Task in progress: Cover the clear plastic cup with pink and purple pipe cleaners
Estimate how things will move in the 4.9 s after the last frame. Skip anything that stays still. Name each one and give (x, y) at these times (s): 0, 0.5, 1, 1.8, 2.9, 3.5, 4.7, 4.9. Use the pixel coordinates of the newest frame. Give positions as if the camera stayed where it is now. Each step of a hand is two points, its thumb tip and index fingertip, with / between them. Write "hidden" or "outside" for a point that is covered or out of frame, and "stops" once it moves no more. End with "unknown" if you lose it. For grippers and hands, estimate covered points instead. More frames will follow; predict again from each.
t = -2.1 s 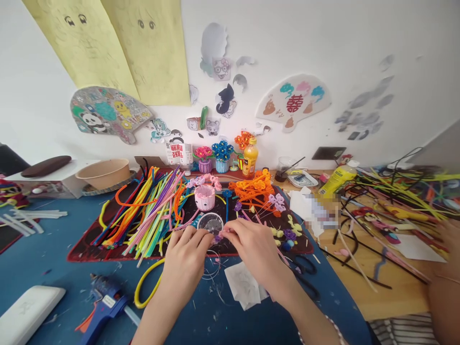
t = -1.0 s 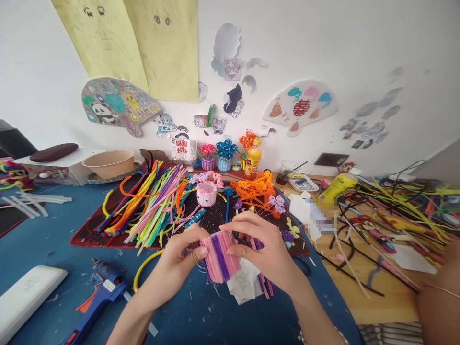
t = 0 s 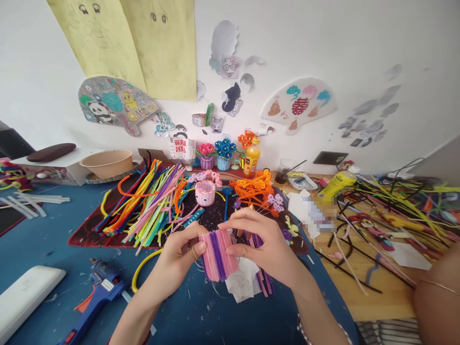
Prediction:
clear plastic cup with pink and purple pipe cleaner strips: (219, 254) (218, 253) (216, 252) (216, 255) (214, 258) (214, 262) (209, 254) (208, 252)
left hand: (211, 241)/(212, 254) (212, 237)/(210, 253) (209, 238)/(208, 253) (214, 243)/(208, 255) (210, 244)/(207, 257) (211, 246)/(208, 260) (207, 241)/(202, 251) (206, 237)/(201, 248)
right hand: (223, 251)/(218, 231) (222, 249)/(217, 230) (224, 258)/(219, 224) (221, 264)/(218, 235) (221, 258)/(216, 235) (223, 262)/(218, 237) (211, 255)/(221, 244) (216, 243)/(220, 244)

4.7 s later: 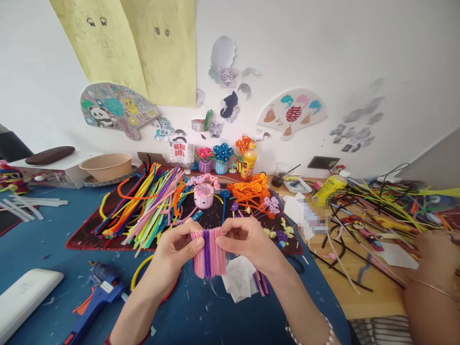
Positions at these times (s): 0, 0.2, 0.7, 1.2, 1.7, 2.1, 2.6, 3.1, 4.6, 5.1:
clear plastic cup with pink and purple pipe cleaner strips: (209, 252) (208, 250) (211, 239) (215, 212) (216, 212) (217, 211) (218, 211) (218, 212) (220, 215) (223, 218)
left hand: (208, 239)/(202, 250) (207, 235)/(201, 246) (212, 224)/(214, 213) (212, 225)/(214, 225) (209, 223)/(215, 220) (210, 220)/(215, 218) (211, 220)/(216, 219) (212, 221)/(217, 221) (210, 216)/(204, 204) (214, 223)/(209, 208)
right hand: (211, 252)/(221, 243) (216, 240)/(219, 243) (221, 232)/(224, 245) (222, 218)/(221, 234) (230, 212)/(214, 225) (232, 211)/(214, 220) (232, 215)/(215, 224) (231, 214)/(216, 224) (236, 216)/(217, 223) (227, 224)/(215, 228)

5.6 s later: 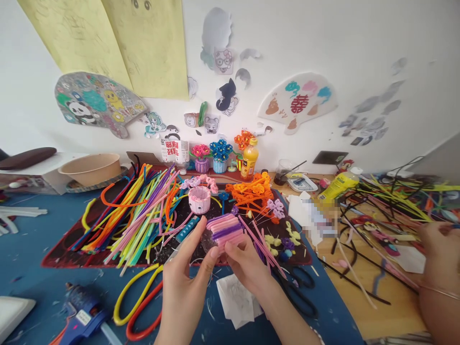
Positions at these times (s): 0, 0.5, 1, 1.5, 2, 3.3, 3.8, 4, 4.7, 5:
clear plastic cup with pink and purple pipe cleaner strips: (224, 234) (227, 236) (226, 235) (224, 234) (214, 262) (208, 286) (214, 283) (219, 284) (207, 226) (201, 228)
left hand: (214, 247)/(204, 221) (219, 250)/(209, 226) (215, 243)/(205, 220) (214, 245)/(205, 222) (206, 260)/(205, 228) (191, 272)/(196, 270) (209, 276)/(211, 277) (222, 290)/(214, 279) (206, 231)/(212, 231) (194, 240)/(198, 236)
right hand: (226, 245)/(216, 247) (231, 252)/(220, 250) (226, 253)/(216, 249) (223, 247)/(215, 244) (212, 287)/(223, 273) (217, 304)/(220, 275) (220, 305)/(231, 274) (226, 304)/(233, 275) (239, 251)/(238, 250) (230, 251)/(231, 250)

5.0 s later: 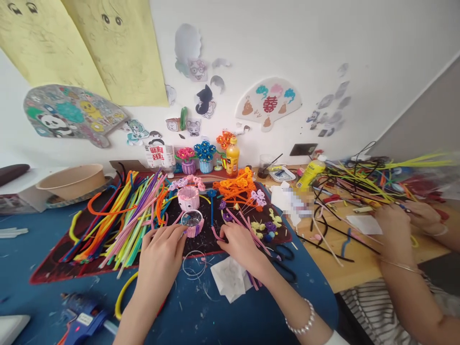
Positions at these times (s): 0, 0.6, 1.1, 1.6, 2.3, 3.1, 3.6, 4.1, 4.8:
purple pipe cleaner: hidden hidden hidden (241, 231) (233, 255) (186, 287) (201, 263) (200, 272) (200, 260)
left hand: (185, 233)/(189, 231) (185, 245)/(189, 244) (191, 248)/(195, 248) (193, 251)/(197, 251) (224, 252)/(222, 250) (168, 278)/(185, 294) (200, 269)/(201, 303) (200, 262)/(199, 297) (185, 278)/(187, 263)
right hand: (220, 242)/(222, 241) (240, 235)/(242, 238) (243, 234)/(242, 238) (240, 233)/(237, 234) (219, 234)/(223, 240) (214, 242)/(206, 253) (196, 258)/(189, 261) (197, 260)/(203, 276) (203, 245)/(197, 255)

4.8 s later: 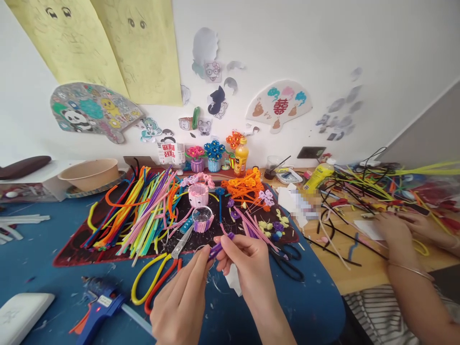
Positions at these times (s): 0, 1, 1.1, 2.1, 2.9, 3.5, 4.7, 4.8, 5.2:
purple pipe cleaner: (217, 249) (213, 252) (213, 252) (215, 255) (211, 256) (207, 250) (212, 257) (213, 257) (218, 267)
left hand: (201, 266)/(208, 249) (182, 274)/(198, 251) (182, 273)/(201, 250) (186, 271)/(200, 251) (205, 260)/(206, 260) (199, 254)/(204, 253) (211, 257)/(213, 259) (210, 254)/(211, 257) (216, 251)/(214, 260)
right hand: (220, 235)/(213, 245) (216, 239)/(207, 247) (217, 241)/(209, 247) (221, 247)/(218, 250) (214, 255)/(214, 264) (211, 251)/(207, 261) (215, 260)/(209, 272) (214, 260)/(211, 271) (215, 267)/(217, 263)

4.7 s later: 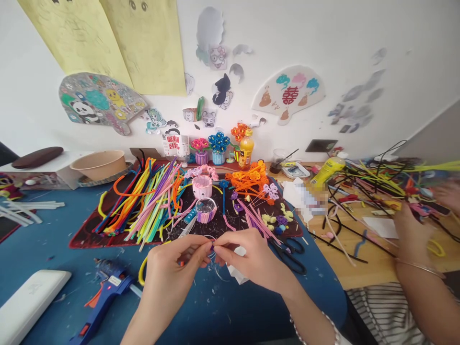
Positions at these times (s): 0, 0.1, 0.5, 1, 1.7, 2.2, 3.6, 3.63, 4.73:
purple pipe cleaner: (213, 245) (214, 246) (218, 255) (216, 252) (217, 249) (215, 237) (193, 242) (193, 241) (159, 250)
blue hot glue gun: (112, 285) (112, 285) (112, 285) (112, 285) (112, 285) (112, 285) (112, 285) (104, 288) (136, 309)
left hand: (212, 245)/(214, 248) (211, 243)/(213, 245) (218, 240)/(216, 248) (219, 249)/(220, 257) (218, 247)/(218, 253) (211, 241)/(211, 236) (145, 277)/(138, 263) (137, 284)/(127, 270) outside/(130, 322)
right hand: (216, 249)/(210, 260) (215, 249)/(212, 259) (215, 255)/(218, 251) (215, 253)/(221, 250) (221, 238)/(219, 235) (226, 236)/(229, 235) (208, 246)/(204, 246) (208, 245)/(204, 245) (176, 251)/(176, 251)

